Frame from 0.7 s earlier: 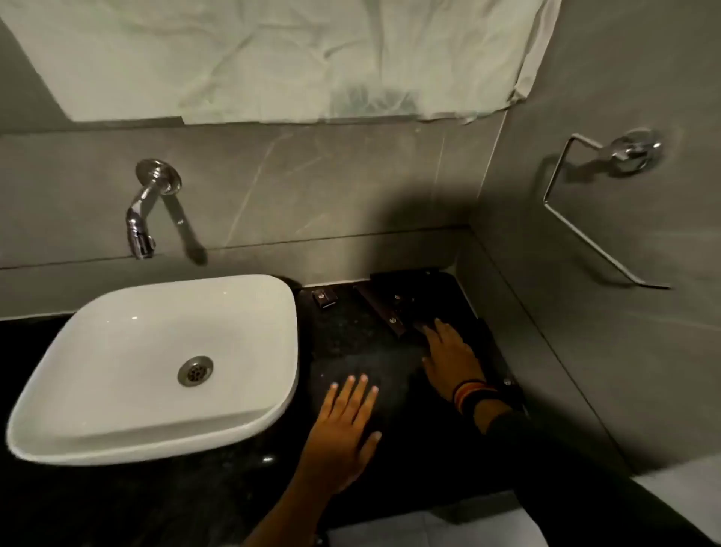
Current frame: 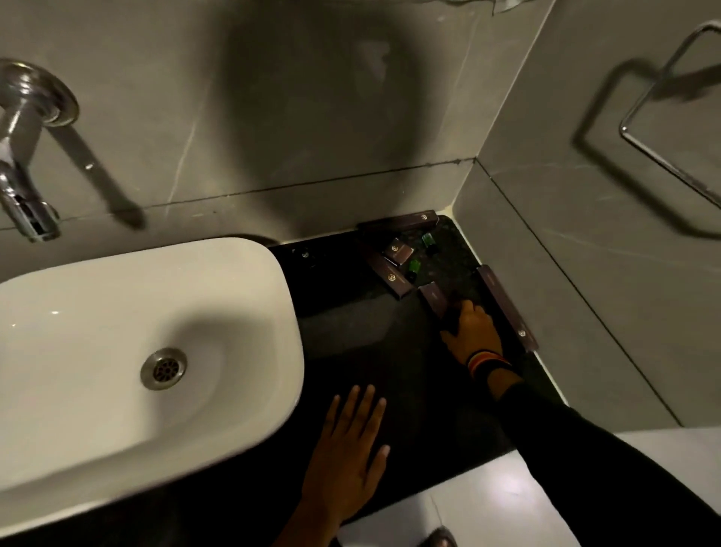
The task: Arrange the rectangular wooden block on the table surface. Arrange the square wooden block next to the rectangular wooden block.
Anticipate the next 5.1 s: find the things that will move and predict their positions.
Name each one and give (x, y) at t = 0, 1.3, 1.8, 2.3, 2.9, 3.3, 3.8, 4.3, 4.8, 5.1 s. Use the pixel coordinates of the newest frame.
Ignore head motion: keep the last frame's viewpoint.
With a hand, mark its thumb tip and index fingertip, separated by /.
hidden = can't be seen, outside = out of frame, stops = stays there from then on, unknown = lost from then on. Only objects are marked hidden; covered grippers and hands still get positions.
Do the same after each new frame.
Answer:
long brown rectangular block: (445, 316) (416, 410) stops
long brown rectangular block: (384, 270) (384, 270) (389, 283) (445, 387) (444, 396) stops
long brown rectangular block: (507, 307) (507, 307) (507, 307) (507, 307) (507, 307) (496, 304) (469, 371) (475, 388) stops
left hand: (385, 443)/(380, 399) (361, 465)/(376, 419) (361, 467)/(377, 421) (361, 465)/(377, 422) (363, 464)/(377, 421) (361, 464)/(376, 422) (362, 465)/(376, 423) stops
right hand: (442, 335)/(460, 310) (413, 311)/(420, 296) (398, 313)/(411, 297) (457, 440)/(474, 414) (489, 383)/(498, 374) (488, 329)/(510, 309) (468, 394)/(478, 380) (462, 355)/(476, 345) (411, 248)/(408, 234) (391, 246)/(390, 226)

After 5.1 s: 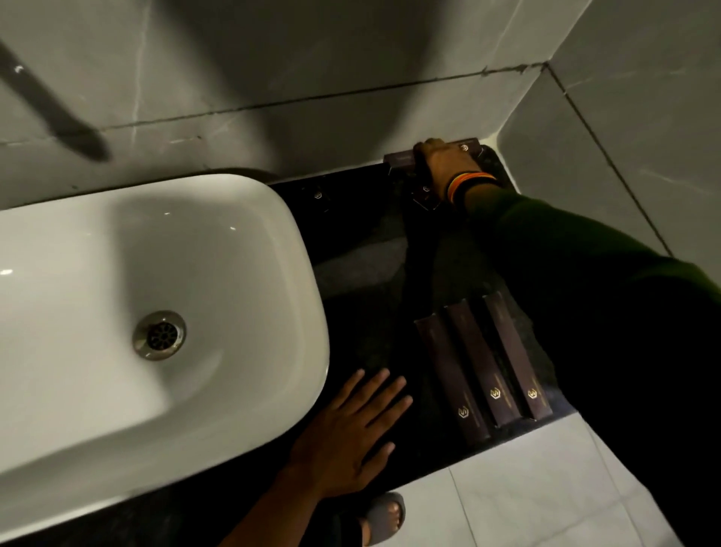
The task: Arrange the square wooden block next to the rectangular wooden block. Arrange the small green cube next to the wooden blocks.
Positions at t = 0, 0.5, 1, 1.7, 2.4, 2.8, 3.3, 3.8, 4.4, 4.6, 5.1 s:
long brown rectangular block: (431, 155) (431, 126) (565, 345) (566, 370) stops
small brown square block: (425, 196) (425, 196) (425, 196) (425, 196) (418, 233) (401, 287) (408, 289) stops
small brown square block: (322, 201) (322, 201) (322, 201) (322, 201) (322, 201) (322, 201) (361, 206) (402, 212) (443, 274) stops
right hand: (423, 184)/(422, 158) (436, 146)/(439, 120) (532, 325)/(542, 311) (482, 245)/(489, 224) (403, 253)/(420, 234) (389, 287)/(412, 264) (328, 203)/(310, 176) (390, 226)/(408, 206) (438, 264)/(451, 245) (446, 221)/(461, 206) (470, 232)/(477, 214)

